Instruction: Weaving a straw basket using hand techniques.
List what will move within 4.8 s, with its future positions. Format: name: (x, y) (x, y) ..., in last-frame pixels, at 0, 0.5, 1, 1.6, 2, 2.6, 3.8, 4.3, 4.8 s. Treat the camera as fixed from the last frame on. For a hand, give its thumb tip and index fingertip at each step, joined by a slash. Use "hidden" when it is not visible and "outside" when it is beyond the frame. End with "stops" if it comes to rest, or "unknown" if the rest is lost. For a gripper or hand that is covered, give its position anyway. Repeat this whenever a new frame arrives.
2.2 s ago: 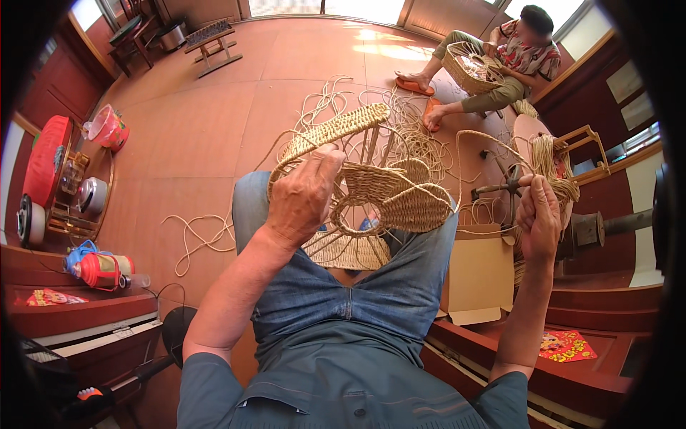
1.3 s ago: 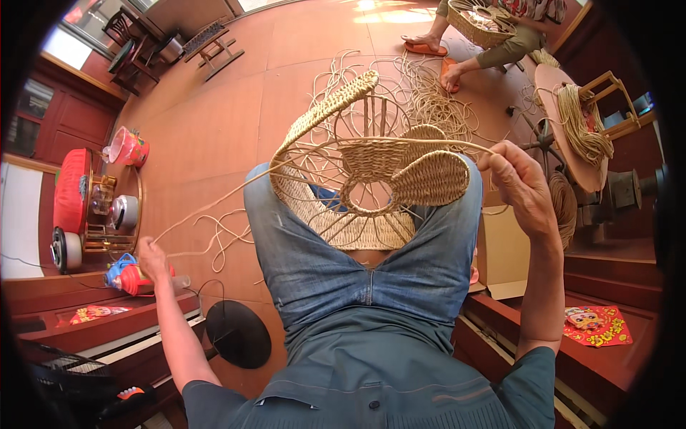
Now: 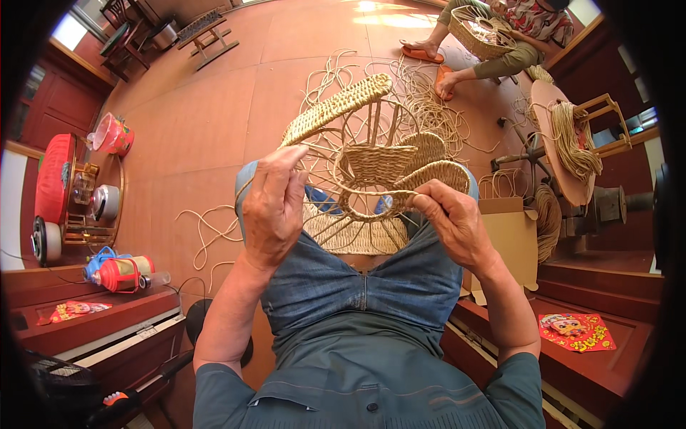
long straw weaving cord: (348, 187) (355, 125) (318, 149) (307, 145) (372, 186) (377, 189) (368, 134) stops
left hand: (310, 174)/(309, 150) (269, 160)/(269, 147) (183, 194)/(181, 192) (170, 164)/(165, 151) (369, 185)/(368, 159) (365, 197)/(376, 164) (355, 141)/(351, 134) stops
right hand: (417, 198)/(416, 201) (456, 166)/(447, 174) (416, 179)/(416, 180) (398, 181)/(400, 181) (384, 193)/(385, 188) (389, 195)/(391, 195) (382, 119)/(390, 126) (388, 126)/(387, 128) (393, 132)/(386, 129)

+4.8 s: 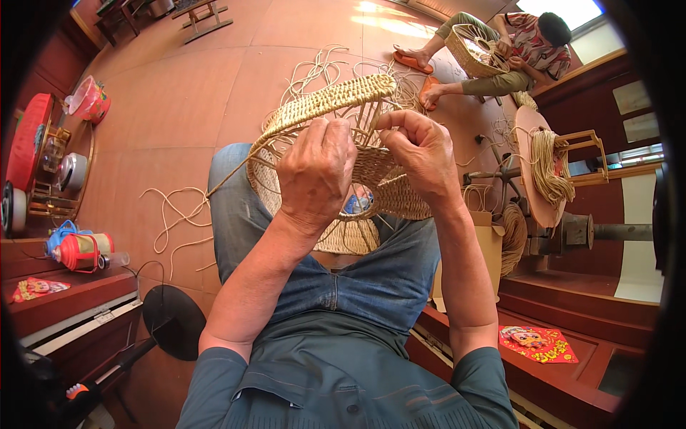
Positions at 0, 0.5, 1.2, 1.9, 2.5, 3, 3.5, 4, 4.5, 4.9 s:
partly woven straw basket: (356, 167) (356, 167) (358, 165) (339, 166) (340, 169) (335, 168) (337, 167) (340, 166) (338, 164) (349, 162)
long straw weaving cord: (364, 131) (364, 133) (363, 141) (253, 152) (227, 147) (283, 149) (249, 157) (248, 152) (246, 147) (252, 140)
left hand: (346, 134)/(345, 130) (350, 135)/(350, 130) (348, 147)/(358, 135) (314, 145)/(318, 121) (162, 164)/(160, 181) (240, 175)/(240, 158) (335, 149)/(330, 142) (333, 145)/(328, 142) (320, 147)/(322, 136) (326, 150)/(336, 138)
right hand: (384, 134)/(377, 130) (385, 136)/(378, 131) (374, 149)/(375, 141) (359, 153)/(356, 138) (358, 151)/(357, 141) (352, 149)/(352, 140) (352, 148)/(353, 139) (348, 147)/(353, 143) (344, 143)/(349, 144) (344, 142)/(348, 144)

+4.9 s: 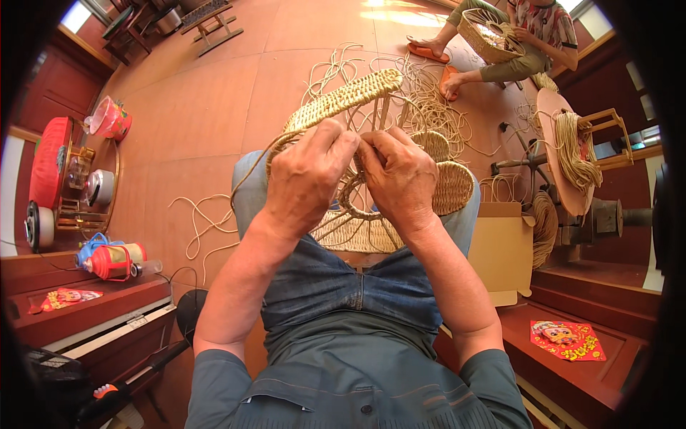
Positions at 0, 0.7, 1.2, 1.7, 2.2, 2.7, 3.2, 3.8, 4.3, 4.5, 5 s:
long straw weaving cord: (268, 148) (254, 158) (277, 148) (287, 138) (292, 135) (294, 141) (294, 145) (308, 166) (238, 196) (242, 203) (339, 213)
left hand: (342, 151)/(351, 139) (350, 127)/(359, 117) (336, 135)/(342, 127) (343, 133)/(343, 138) (333, 135)/(336, 129) (339, 135)/(356, 131) (343, 135)/(346, 120) (314, 153)/(314, 145) (119, 216)/(129, 215) (95, 258)/(104, 259) (191, 207)/(192, 198)
right hand: (359, 142)/(365, 143) (361, 145)/(362, 137) (358, 146)/(356, 136) (357, 147)/(354, 141) (355, 148)/(354, 140) (359, 149)/(353, 136) (363, 151)/(357, 139) (357, 154)/(361, 142) (335, 164)/(349, 163) (361, 155)/(370, 162) (431, 129)/(421, 161)

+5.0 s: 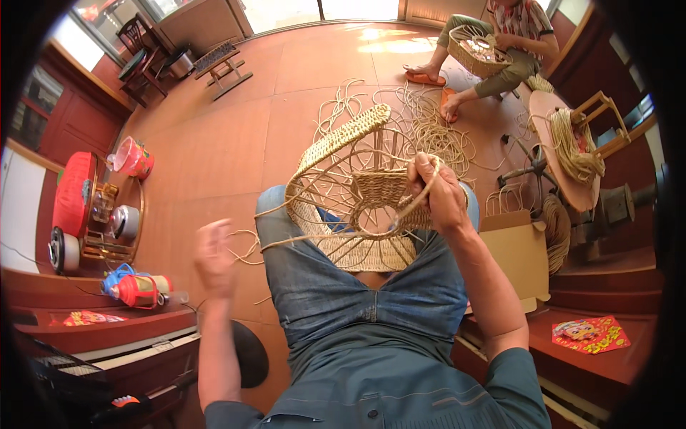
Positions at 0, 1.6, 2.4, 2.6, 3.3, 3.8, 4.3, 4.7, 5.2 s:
partly woven straw basket: (362, 191) (383, 186) (380, 190) (376, 190) stops
long straw weaving cord: (348, 235) (402, 162) (338, 140) (339, 141) (414, 133) (412, 105) (400, 141) (439, 153) (443, 138)
left hand: (219, 237)/(219, 229) (376, 165)/(371, 163) (375, 165)/(376, 165) (375, 165)/(374, 164) (407, 165)/(400, 166) (412, 162)/(405, 166) (417, 172)/(411, 170) (421, 173)/(420, 168) (423, 168)/(421, 164)
right hand: (421, 153)/(416, 182) (445, 142)/(428, 157) (395, 165)/(389, 111) (388, 162)/(384, 111) (479, 144)/(483, 133) (418, 156)/(418, 128) (421, 152)/(418, 137) (478, 164)/(479, 151) (478, 140)/(482, 133)

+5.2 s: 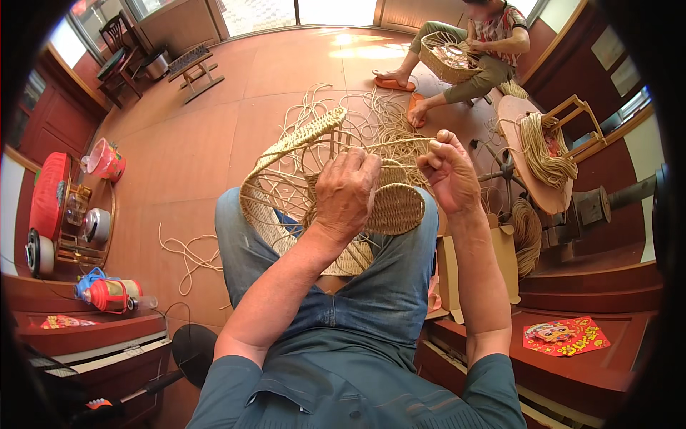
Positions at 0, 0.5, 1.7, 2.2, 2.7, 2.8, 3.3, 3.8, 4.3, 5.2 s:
long straw weaving cord: (397, 142) (452, 172) (473, 238) (383, 148) (386, 129) (394, 164) (474, 210) (402, 203) (411, 201) (421, 212)
left hand: (376, 172)/(374, 168) (371, 179)/(374, 174) (369, 170)/(364, 170) (367, 166)/(361, 167) (370, 175)/(371, 165) (372, 175)/(376, 168) (376, 175)/(375, 171) (359, 175)/(356, 171) (356, 168)/(351, 167) (350, 163)/(345, 161)
right hand: (434, 143)/(439, 136) (537, 196)/(539, 190) (535, 200)/(534, 200) (389, 167)/(381, 153) (388, 160)/(381, 146) (424, 157)/(421, 149) (573, 268)/(569, 266) (449, 167)/(443, 155) (471, 164)/(470, 161) (359, 195)/(363, 165)

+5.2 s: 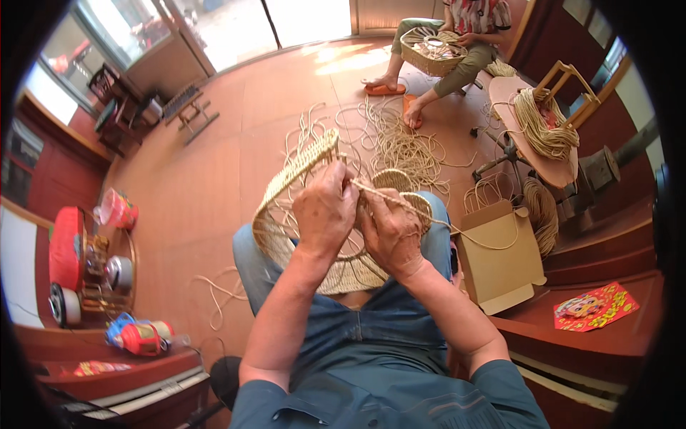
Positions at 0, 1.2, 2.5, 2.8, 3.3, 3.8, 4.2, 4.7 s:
long straw weaving cord: (429, 218) (431, 215) (335, 144) (338, 155) (274, 203) (210, 253) (199, 275) (205, 280)
left hand: (352, 183)/(347, 181) (324, 191)/(327, 175) (308, 190)/(301, 186) (304, 195)/(295, 194) (221, 223)/(223, 216) (103, 295)/(112, 300) (95, 334)/(105, 335) (110, 345)/(114, 350)
right hand: (366, 211)/(365, 182) (347, 210)/(341, 188) (323, 216)/(319, 192) (319, 214)/(320, 193) (323, 215)/(317, 198) (298, 215)/(298, 209) (306, 211)/(306, 207) (310, 208)/(310, 206)

